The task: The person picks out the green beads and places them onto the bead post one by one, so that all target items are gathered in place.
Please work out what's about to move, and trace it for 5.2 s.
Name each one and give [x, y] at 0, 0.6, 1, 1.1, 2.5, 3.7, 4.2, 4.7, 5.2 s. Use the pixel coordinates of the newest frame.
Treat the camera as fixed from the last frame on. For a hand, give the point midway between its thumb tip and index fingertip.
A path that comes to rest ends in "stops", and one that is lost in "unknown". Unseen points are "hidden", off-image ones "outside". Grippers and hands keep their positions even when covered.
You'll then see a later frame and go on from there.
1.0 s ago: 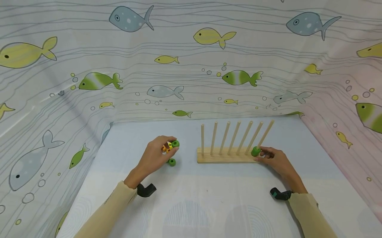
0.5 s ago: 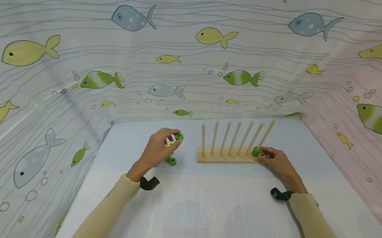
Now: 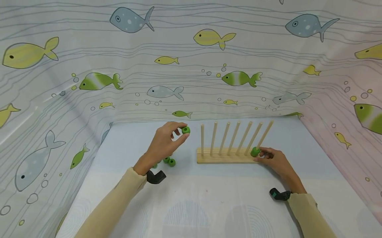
green bead: [186, 130] [195, 120] [203, 115] [204, 114] [239, 113] [269, 118] [273, 120] [257, 148] [257, 148]
left hand: [184, 131] [192, 121] [201, 116] [202, 115] [236, 114] [268, 120] [272, 121] [270, 120] [255, 117]

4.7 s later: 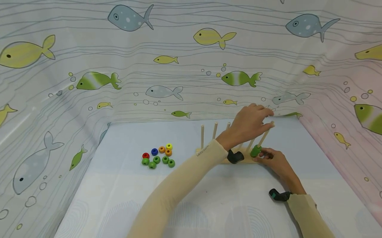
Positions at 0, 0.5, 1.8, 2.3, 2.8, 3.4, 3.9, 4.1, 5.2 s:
left hand: [271, 120] [256, 118] [201, 121] [184, 133] [173, 148] [168, 159] [169, 160] [169, 162] [169, 164]

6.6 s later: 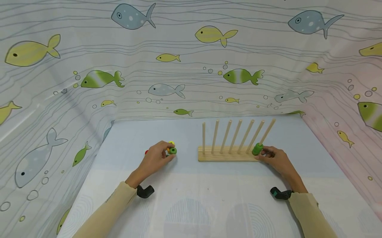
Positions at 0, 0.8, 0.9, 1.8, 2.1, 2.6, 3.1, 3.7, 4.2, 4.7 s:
green bead: [173, 151] [177, 142] [178, 140] [183, 127] [185, 124] [192, 120] [199, 117] [208, 113] [219, 111] [233, 111]
left hand: [171, 153] [175, 143] [176, 141] [181, 129] [184, 126] [190, 122] [199, 119] [207, 114] [218, 112] [231, 113]

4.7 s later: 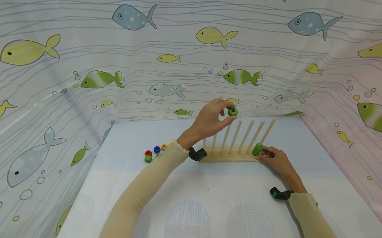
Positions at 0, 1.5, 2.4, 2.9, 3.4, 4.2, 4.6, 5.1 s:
green bead: [233, 112] [270, 118] [275, 118] [275, 120] [261, 143] stops
left hand: [232, 113] [271, 119] [277, 119] [276, 120] [270, 119] [238, 117] [225, 120] [213, 122]

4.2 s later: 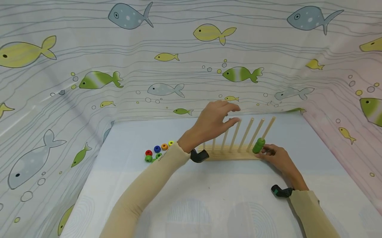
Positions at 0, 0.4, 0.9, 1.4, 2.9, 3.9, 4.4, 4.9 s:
left hand: [237, 116] [223, 119] [211, 121] [199, 127] [169, 155] [161, 160] [165, 159] [165, 157]

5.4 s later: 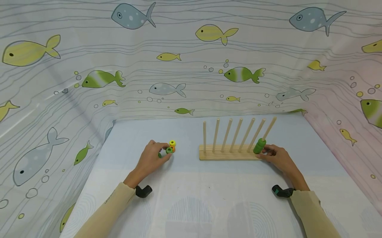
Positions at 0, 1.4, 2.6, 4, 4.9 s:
green bead: [169, 150] [177, 140] [188, 125] [202, 112] [220, 111]
left hand: [167, 152] [174, 141] [185, 125] [200, 113] [218, 112]

